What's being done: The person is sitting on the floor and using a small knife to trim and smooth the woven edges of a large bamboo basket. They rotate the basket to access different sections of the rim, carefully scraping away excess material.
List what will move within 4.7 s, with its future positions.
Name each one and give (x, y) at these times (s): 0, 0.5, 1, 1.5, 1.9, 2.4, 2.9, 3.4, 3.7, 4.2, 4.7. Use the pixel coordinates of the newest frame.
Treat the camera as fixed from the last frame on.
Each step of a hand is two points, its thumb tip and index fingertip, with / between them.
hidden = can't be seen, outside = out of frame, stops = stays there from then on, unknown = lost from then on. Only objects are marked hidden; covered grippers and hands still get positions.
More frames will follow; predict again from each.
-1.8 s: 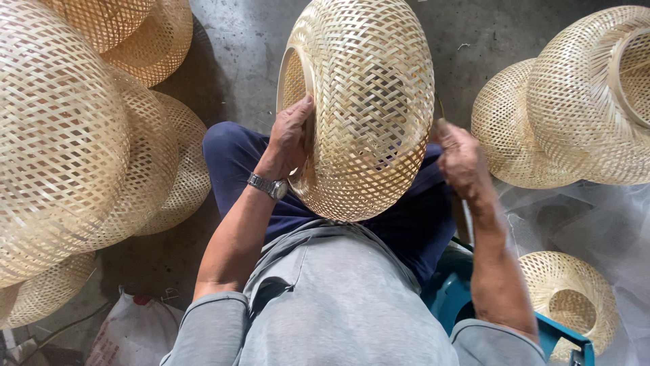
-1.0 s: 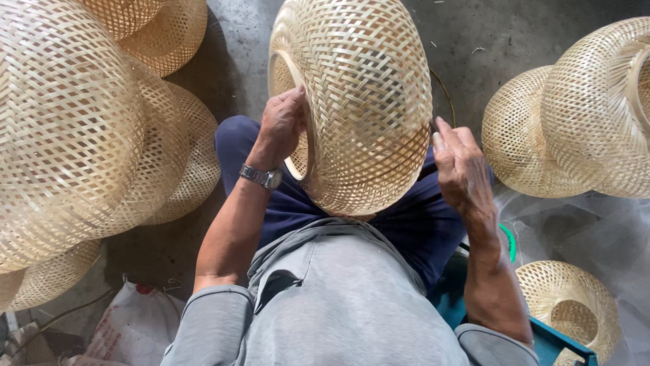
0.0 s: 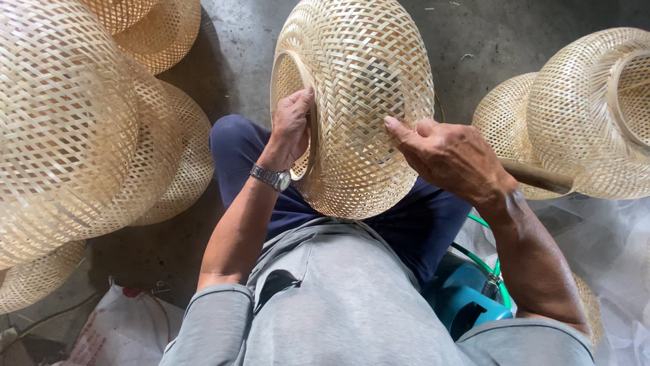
woven bamboo basket: (352, 106) (350, 104) (344, 103) (336, 94) (338, 81) (335, 79) (331, 72) (329, 70) (328, 70) (327, 69) (339, 77)
small knife with red and wooden handle: (442, 153) (463, 148) (416, 148) (408, 164) (408, 155) (410, 152) (416, 153) (416, 152) (416, 152) (417, 148) (443, 137)
left hand: (308, 89)/(324, 94) (307, 87)/(322, 93) (291, 92)/(311, 92) (279, 90)/(300, 87) (281, 89)/(303, 88) (280, 92)/(301, 90) (284, 96)/(306, 100) (285, 96)/(307, 103) (286, 98)/(307, 99) (289, 100)/(308, 101) (290, 89)/(311, 94)
right hand: (402, 148)/(388, 120) (429, 124)/(426, 94) (410, 152)/(419, 115) (400, 165)/(424, 129) (400, 158)/(431, 120) (402, 156)/(432, 121) (410, 154)/(434, 122) (411, 155)/(433, 120) (411, 156)/(433, 122) (409, 146)/(424, 115) (428, 147)/(423, 113)

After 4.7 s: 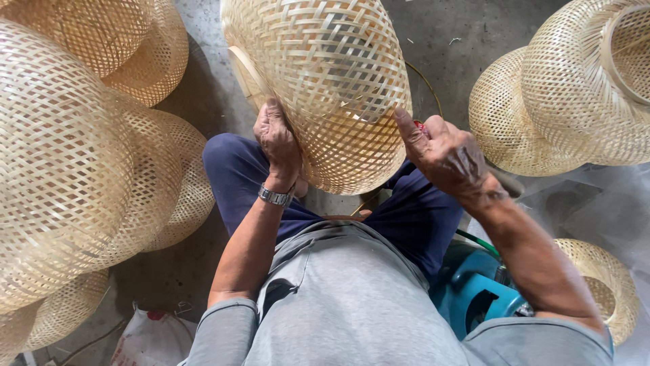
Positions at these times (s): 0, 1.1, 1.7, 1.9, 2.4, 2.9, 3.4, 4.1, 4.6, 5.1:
small knife with red and wooden handle: (425, 130) (401, 137) (413, 142) (425, 135) (456, 115) (398, 139) (398, 136) (404, 143) (408, 167) (446, 106)
left hand: (270, 102)/(292, 103) (273, 106)/(294, 108) (282, 107)/(302, 111) (288, 105)/(305, 117) (285, 100)/(305, 104) (280, 102)/(301, 103) (280, 104)/(299, 109) (284, 106)/(301, 114) (294, 106)/(311, 114) (280, 102)/(300, 108)
right hand: (413, 141)/(400, 109) (391, 141)/(411, 94) (396, 142)/(401, 105) (389, 156)/(387, 120) (455, 117)/(482, 81) (389, 146)/(414, 93) (390, 142)/(408, 94) (387, 141)/(388, 109) (391, 130)/(399, 101) (434, 102)/(460, 59)

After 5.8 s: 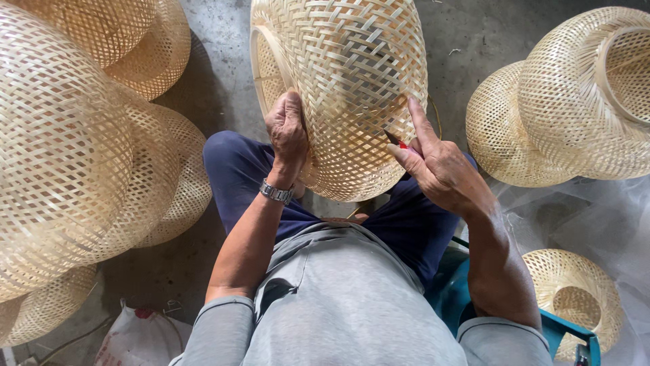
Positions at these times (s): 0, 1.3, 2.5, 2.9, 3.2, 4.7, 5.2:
woven bamboo basket: (338, 87) (330, 85) (370, 109) (383, 116) (388, 119) (344, 108) (333, 105)
small knife with red and wooden handle: (403, 146) (417, 135) (431, 154) (435, 167) (457, 160) (431, 148) (433, 159)
left hand: (291, 95)/(309, 97) (292, 97)/(308, 102) (336, 68)/(337, 96) (356, 79)/(359, 101) (361, 83)/(364, 104) (291, 88)/(306, 81) (280, 82)/(299, 81)
right hand: (398, 152)/(420, 94) (411, 139)/(432, 92) (417, 171)/(383, 153) (428, 193)/(388, 170) (425, 179)/(399, 155) (422, 150)/(435, 119) (426, 161)/(436, 133)

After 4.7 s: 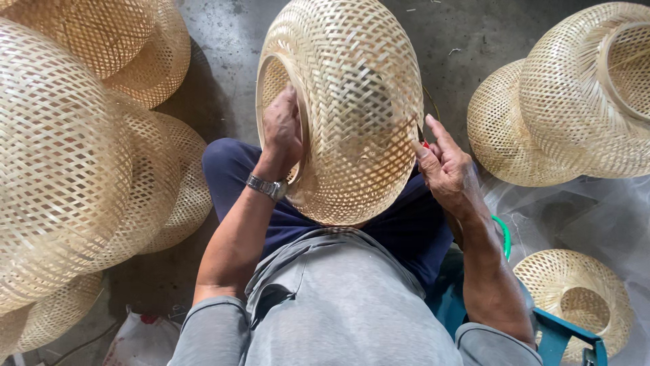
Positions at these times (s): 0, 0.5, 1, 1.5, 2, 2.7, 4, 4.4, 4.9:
woven bamboo basket: (340, 110) (329, 107) (327, 107) (326, 101) (335, 97) (347, 101) (363, 115) (352, 101) (351, 112)
small knife with red and wooden handle: (427, 147) (429, 158) (422, 165) (422, 164) (426, 165) (436, 185) (449, 186) (449, 191) (430, 148)
left hand: (287, 91)/(302, 84) (276, 86)/(295, 84) (272, 86)/(288, 83) (282, 89)/(295, 88) (309, 86)/(327, 85) (340, 78)/(353, 72) (348, 88)/(362, 94) (358, 99)/(365, 100) (370, 144)/(372, 133)
right hand: (417, 149)/(430, 118) (422, 160)/(431, 132) (413, 168)/(421, 141) (414, 167)/(423, 141) (416, 165)/(429, 140) (429, 184)/(430, 162) (442, 180)/(448, 153) (443, 178)/(449, 154) (418, 156)/(430, 116)

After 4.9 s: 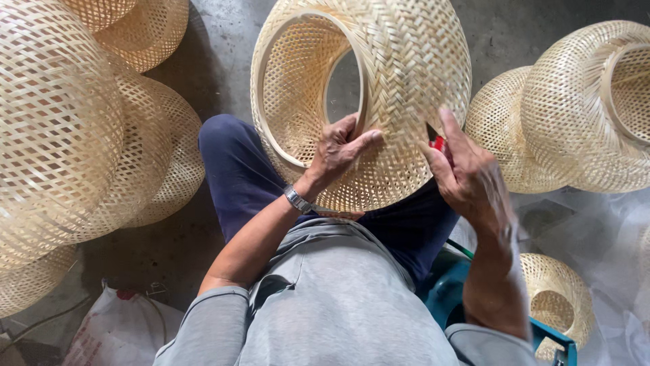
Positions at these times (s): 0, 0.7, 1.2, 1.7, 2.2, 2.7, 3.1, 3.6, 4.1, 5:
woven bamboo basket: (361, 100) (369, 109) (368, 108) (369, 104) (363, 109) (351, 101) (356, 91) (345, 62) (362, 65) (385, 106)
small knife with red and wooden handle: (440, 145) (436, 136) (440, 131) (505, 120) (459, 104) (441, 116) (435, 155) (425, 212) (446, 170) (474, 171)
left hand: (377, 135)/(379, 124) (383, 147)/(385, 129) (382, 148)/(384, 131) (373, 153)/(378, 141) (327, 117)/(332, 129) (271, 91)/(309, 94) (281, 74)/(310, 73) (309, 80)/(323, 95) (348, 105)/(341, 105) (380, 167)/(363, 151)
right hand: (427, 152)/(445, 112) (425, 145)/(428, 102) (416, 145)/(407, 117) (489, 91)/(476, 92) (424, 113)/(432, 93) (392, 143)/(439, 80) (381, 169)/(446, 112) (434, 182)/(422, 179) (469, 142)/(445, 141) (456, 177)/(477, 134)

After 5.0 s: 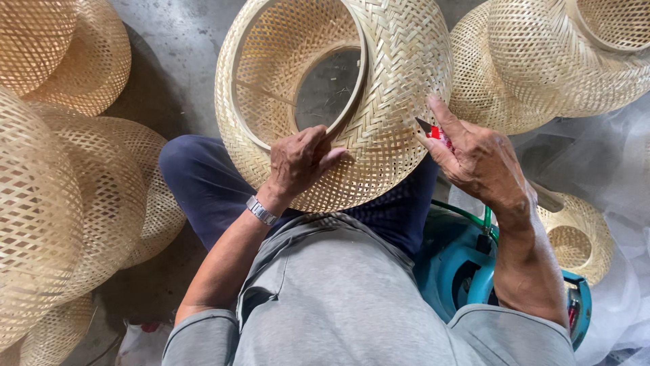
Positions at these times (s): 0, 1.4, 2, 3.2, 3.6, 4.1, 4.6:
small knife with red and wooden handle: (439, 135) (437, 167) (427, 128) (426, 126) (422, 125) (432, 137) (484, 105)
right hand: (423, 146)/(433, 96) (399, 162)/(385, 131) (414, 145)/(423, 88) (414, 138)/(419, 86) (412, 134)/(408, 90) (404, 132)/(399, 104) (451, 88)/(457, 52)

